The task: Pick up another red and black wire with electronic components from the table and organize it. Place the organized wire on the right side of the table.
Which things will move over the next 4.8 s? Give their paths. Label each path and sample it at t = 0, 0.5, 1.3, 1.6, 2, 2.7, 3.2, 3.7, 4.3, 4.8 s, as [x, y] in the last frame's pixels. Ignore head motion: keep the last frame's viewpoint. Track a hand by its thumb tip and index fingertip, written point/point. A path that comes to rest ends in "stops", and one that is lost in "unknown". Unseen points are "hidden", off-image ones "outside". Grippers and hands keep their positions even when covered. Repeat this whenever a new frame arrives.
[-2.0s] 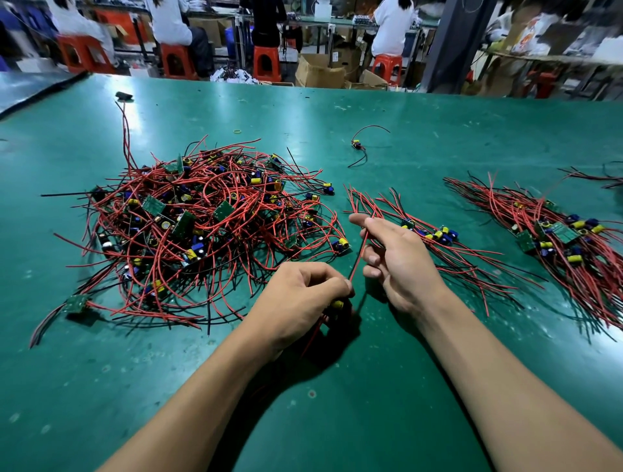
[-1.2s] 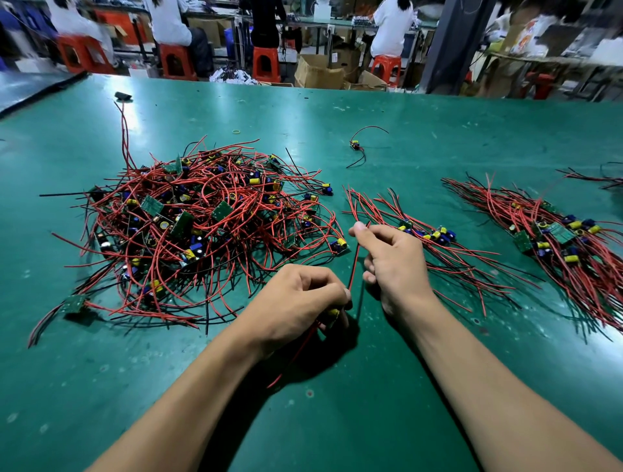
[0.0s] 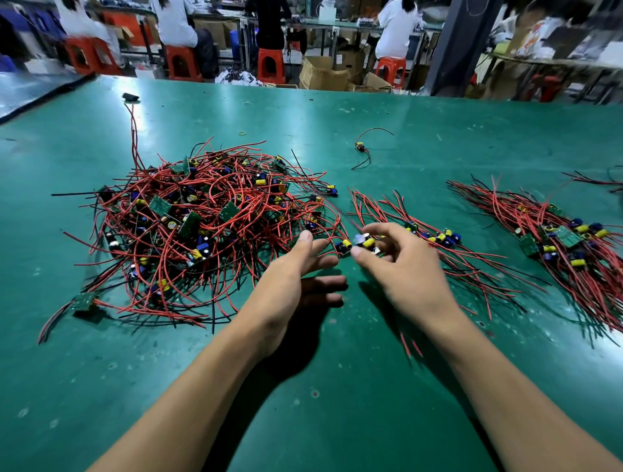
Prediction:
red and black wire with small circuit board: [367, 243] [391, 240] stops
red and black wire with small circuit board: [344, 246] [344, 246] [388, 237] [363, 227] [335, 260] [335, 262] [331, 277] [339, 271] [351, 291] [335, 290]
left hand: [310, 233]/[333, 242] [326, 258]/[324, 253] [316, 246]/[330, 261] [318, 248]/[334, 264] [340, 270]/[342, 261] [338, 271]/[338, 268] [340, 270]/[338, 273] [335, 272]/[343, 273] [341, 279]/[346, 280] [336, 273]/[345, 277]
right hand: [353, 248]/[360, 231] [352, 261]/[349, 251] [378, 237]/[378, 219] [358, 239]/[356, 218] [332, 267]/[326, 254] [334, 274]/[325, 252] [330, 285]/[328, 267] [339, 255]/[346, 254] [335, 252]/[342, 252] [327, 262]/[326, 260]

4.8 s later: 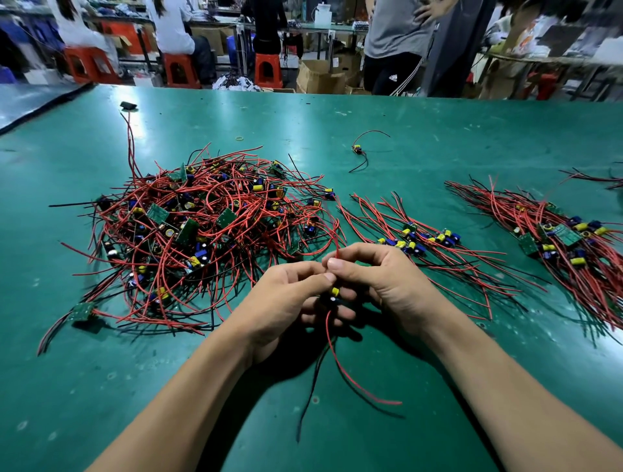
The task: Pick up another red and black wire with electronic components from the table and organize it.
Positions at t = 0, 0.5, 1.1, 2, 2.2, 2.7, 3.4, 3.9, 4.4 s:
red and black wire with small circuit board: [333, 295] [333, 298] [325, 301] [319, 291] [319, 294] [324, 295] [309, 284] [300, 262] [326, 245]
left hand: [334, 277]/[343, 281] [337, 283]/[350, 291] [332, 289]/[344, 295] [332, 268]/[344, 281] [333, 271]/[344, 284] [337, 277]/[345, 288] [318, 266]/[329, 276] [299, 238]/[309, 243] [318, 241]/[312, 241]
right hand: [324, 267]/[324, 265] [336, 244]/[356, 246] [344, 238]/[348, 248] [332, 237]/[329, 255] [339, 232]/[350, 254] [374, 219]/[389, 233] [390, 217]/[401, 240] [330, 270]/[335, 269] [336, 236]/[327, 254]

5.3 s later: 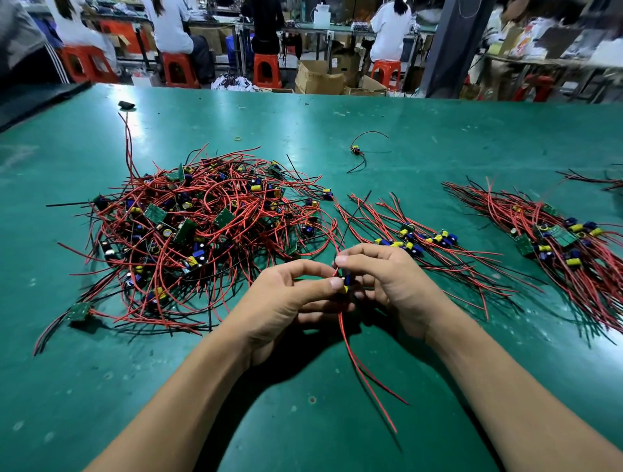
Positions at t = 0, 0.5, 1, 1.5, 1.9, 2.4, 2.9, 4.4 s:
red and black wire with small circuit board: [345, 281] [340, 292] [332, 288] [332, 295] [329, 297] [323, 294] [322, 291] [329, 289]
left hand: [341, 286]/[338, 277] [336, 278]/[344, 284] [333, 274]/[342, 277] [334, 283]/[337, 294] [333, 286]/[336, 294] [325, 282]/[329, 290] [323, 278]/[336, 281] [327, 277]/[337, 286]
right hand: [331, 262]/[334, 264] [329, 263]/[335, 265] [331, 267]/[325, 261] [336, 242]/[350, 251] [373, 221]/[390, 228] [387, 214]/[388, 227] [324, 271]/[321, 254] [324, 259]/[337, 263]

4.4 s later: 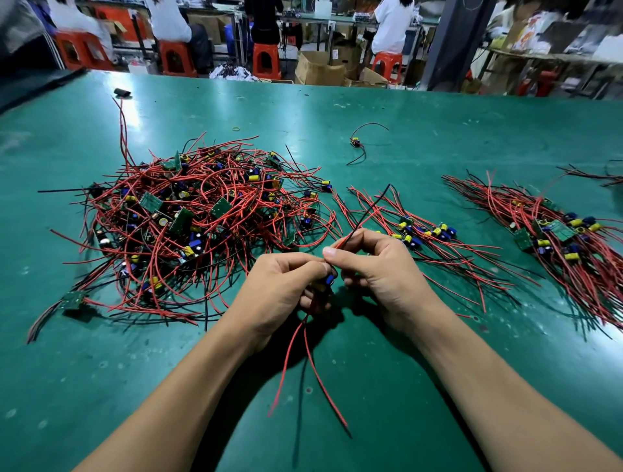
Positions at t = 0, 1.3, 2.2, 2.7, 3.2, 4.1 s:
red and black wire with small circuit board: [326, 280] [312, 279] [306, 273] [314, 270] [327, 270] [340, 238]
left hand: [325, 268]/[334, 278] [316, 263]/[328, 276] [310, 259]/[321, 269] [312, 251]/[323, 261] [316, 270]/[329, 255] [322, 261]/[335, 228]
right hand: [322, 250]/[335, 255] [374, 212]/[374, 221] [376, 216]/[381, 230] [380, 213]/[387, 230] [384, 204]/[381, 218] [339, 250]/[344, 234]

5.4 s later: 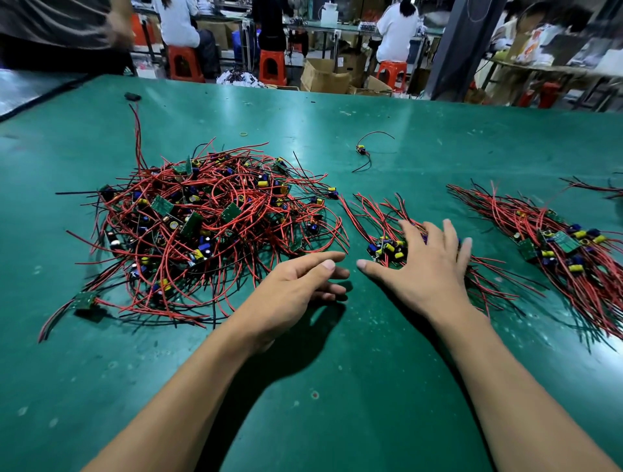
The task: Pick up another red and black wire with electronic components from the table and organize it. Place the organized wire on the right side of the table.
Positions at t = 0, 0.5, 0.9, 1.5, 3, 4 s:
red and black wire with small circuit board: [297, 244] [297, 244] [297, 244] [297, 244] [297, 242] [341, 271]
small bundle of red and black wired boards: [414, 245] [402, 246] [402, 241] [397, 239] [427, 246] [427, 246]
left hand: [329, 263]/[345, 257] [324, 261]/[341, 263] [324, 262]/[340, 266] [322, 260]/[338, 266] [290, 261]/[284, 253] [336, 258]/[345, 276]
right hand: [361, 260]/[405, 224] [371, 253]/[402, 229] [356, 251]/[419, 216] [372, 246]/[399, 229] [288, 245]/[300, 236] [353, 264]/[349, 251]

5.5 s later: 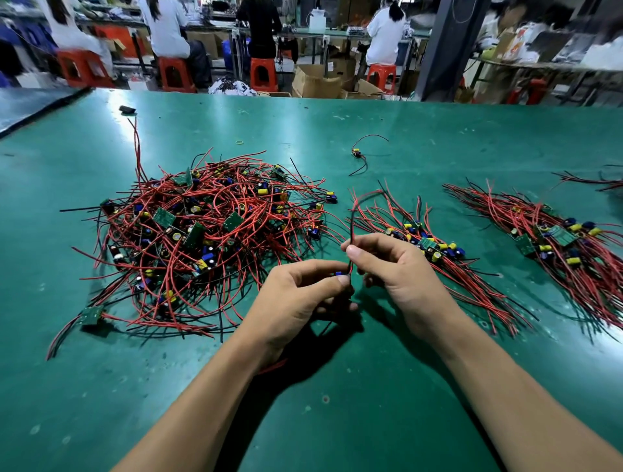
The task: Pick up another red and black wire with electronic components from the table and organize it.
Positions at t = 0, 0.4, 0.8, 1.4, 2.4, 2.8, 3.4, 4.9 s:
red and black wire with small circuit board: [340, 287] [338, 297] [334, 298] [336, 307] [338, 311] [333, 299] [337, 305] [323, 244]
left hand: [345, 283]/[351, 272] [342, 274]/[351, 282] [342, 275]/[347, 285] [344, 281]/[348, 294] [350, 288]/[353, 301] [335, 274]/[346, 285] [347, 283]/[347, 296] [319, 236]/[317, 244]
right hand: [346, 250]/[343, 250] [342, 258]/[338, 253] [343, 256]/[336, 265] [368, 238]/[361, 240] [381, 210]/[370, 229] [332, 263]/[328, 275] [366, 214]/[356, 231] [346, 235]/[343, 253]

